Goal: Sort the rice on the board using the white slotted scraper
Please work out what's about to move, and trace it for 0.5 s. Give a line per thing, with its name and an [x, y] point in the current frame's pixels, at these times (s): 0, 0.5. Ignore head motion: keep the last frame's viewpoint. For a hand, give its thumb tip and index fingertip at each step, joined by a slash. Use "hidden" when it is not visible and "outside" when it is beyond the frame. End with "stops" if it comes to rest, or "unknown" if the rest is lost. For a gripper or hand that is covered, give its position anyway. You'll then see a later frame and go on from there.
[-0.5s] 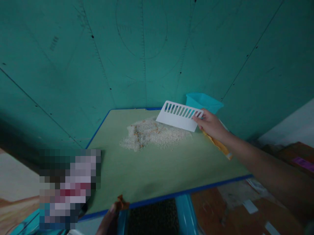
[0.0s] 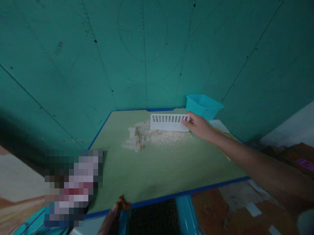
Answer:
white slotted scraper: [170, 122] [169, 129]

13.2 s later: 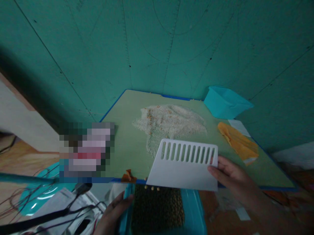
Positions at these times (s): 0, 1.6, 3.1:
white slotted scraper: [185, 164] [192, 133] [186, 149]
teal tub of dark beans: [163, 210] [151, 210] [153, 211]
pile of rice: [167, 123] [159, 126] [162, 123]
left hand: [133, 191]/[128, 192] [123, 192]/[122, 192] [124, 195]/[122, 193]
right hand: [207, 165]/[199, 160] [205, 136]/[204, 133] [203, 150]/[198, 146]

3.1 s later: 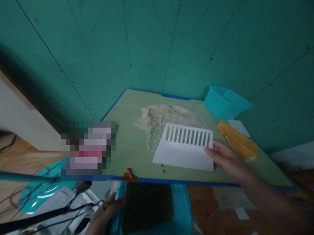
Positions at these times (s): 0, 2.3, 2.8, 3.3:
white slotted scraper: [186, 147] [194, 123] [185, 124] [177, 126]
teal tub of dark beans: [153, 208] [151, 206] [145, 205] [145, 206]
pile of rice: [164, 120] [164, 120] [164, 120] [150, 120]
left hand: [125, 192]/[122, 191] [123, 193]/[118, 195] [117, 194]/[111, 193] [118, 198]/[110, 197]
right hand: [203, 148]/[198, 145] [208, 131]/[208, 127] [200, 129]/[201, 126] [192, 130]/[192, 126]

